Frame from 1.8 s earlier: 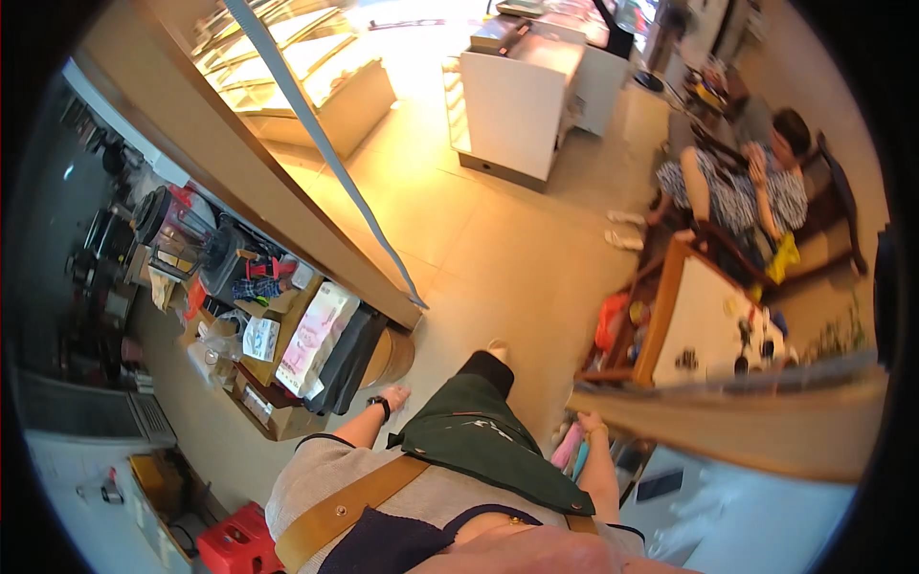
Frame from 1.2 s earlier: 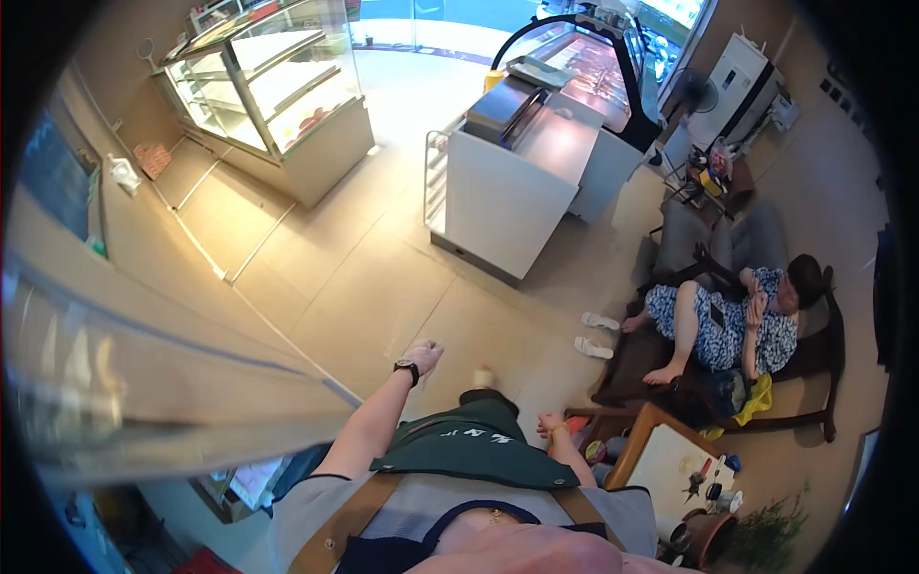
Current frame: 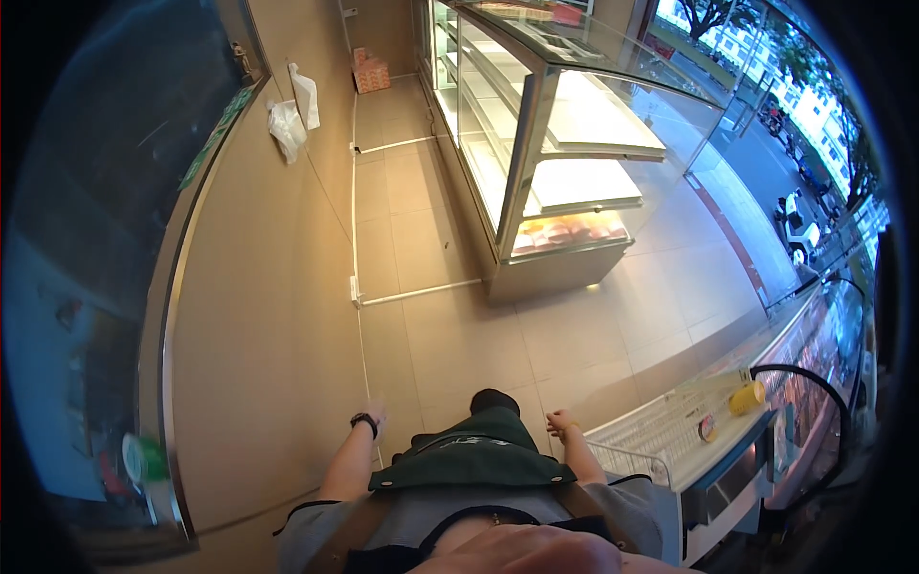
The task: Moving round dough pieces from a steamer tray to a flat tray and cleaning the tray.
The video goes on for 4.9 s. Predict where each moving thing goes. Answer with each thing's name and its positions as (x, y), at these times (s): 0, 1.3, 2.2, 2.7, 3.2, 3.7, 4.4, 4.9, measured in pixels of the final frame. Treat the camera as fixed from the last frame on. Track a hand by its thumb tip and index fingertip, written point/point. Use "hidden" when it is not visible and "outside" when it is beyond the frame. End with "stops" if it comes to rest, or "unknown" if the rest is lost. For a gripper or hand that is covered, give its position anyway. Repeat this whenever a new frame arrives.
sliding glass display case door: (485, 143) (485, 143) (490, 135) (468, 111) (450, 101) (454, 113) (448, 103) (458, 81)
left hand: (376, 394)/(381, 404) (427, 132)/(429, 139) (469, 89)/(474, 100) (456, 74)/(459, 83) (440, 58)/(441, 66) (433, 55)/(431, 67) (417, 80)/(420, 70) (421, 140)/(418, 155)
right hand: (544, 416)/(547, 417) (549, 292)/(536, 302) (561, 351)/(555, 362) (564, 377)/(562, 387) (562, 377)/(563, 385) (540, 335)/(541, 341) (501, 219)/(500, 224) (479, 182)/(489, 186)

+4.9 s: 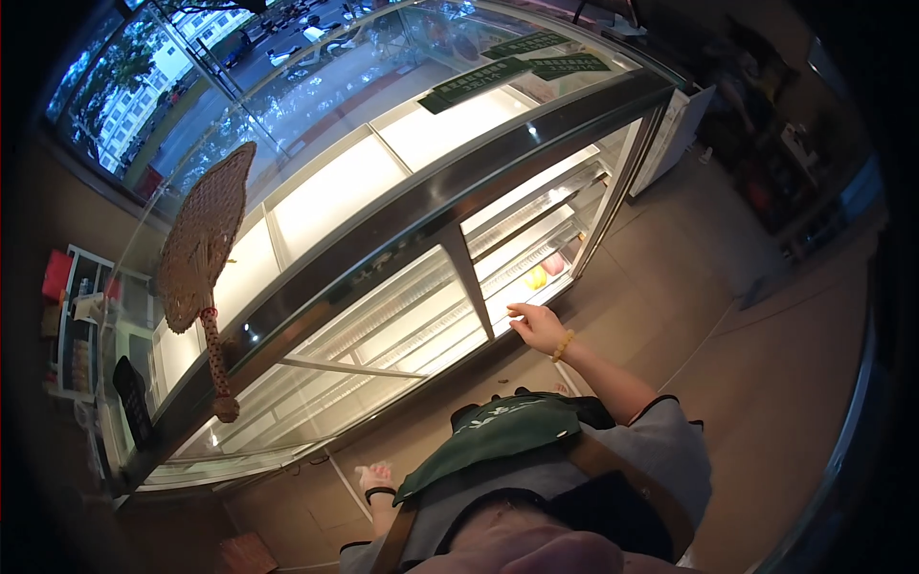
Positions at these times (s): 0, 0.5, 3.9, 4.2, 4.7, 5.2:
rectangular metal tray: (528, 198) (515, 197) (727, 301) (722, 258) (755, 226) (777, 197)
left hand: (356, 461)/(376, 460) (439, 444)/(448, 451) (550, 314)/(537, 330) (573, 268)/(563, 274) (632, 197)/(627, 202) (662, 196)/(657, 198)
right hand: (512, 323)/(510, 310) (528, 201)/(526, 189) (713, 327)/(720, 322) (720, 299)/(725, 296) (743, 250)/(748, 252) (765, 214)/(767, 214)

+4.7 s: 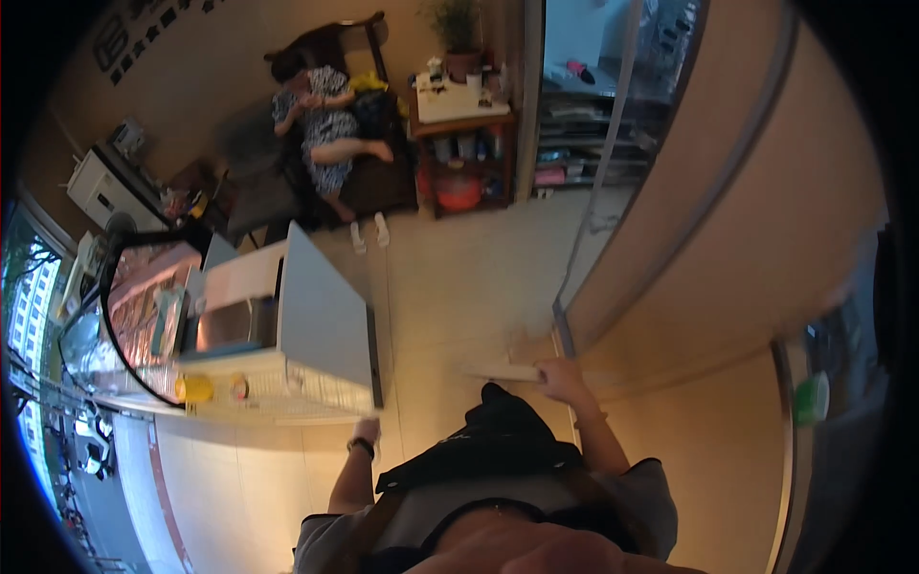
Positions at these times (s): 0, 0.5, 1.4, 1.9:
rectangular metal tray: (524, 376) (507, 266) (624, 151) (629, 118)
left hand: (378, 419)/(381, 427) (396, 372)/(395, 381) (589, 143)/(596, 152) (596, 118)/(599, 121)
right hand: (535, 387)/(541, 376) (510, 268)/(512, 260) (625, 162)/(623, 159) (656, 155)/(670, 143)

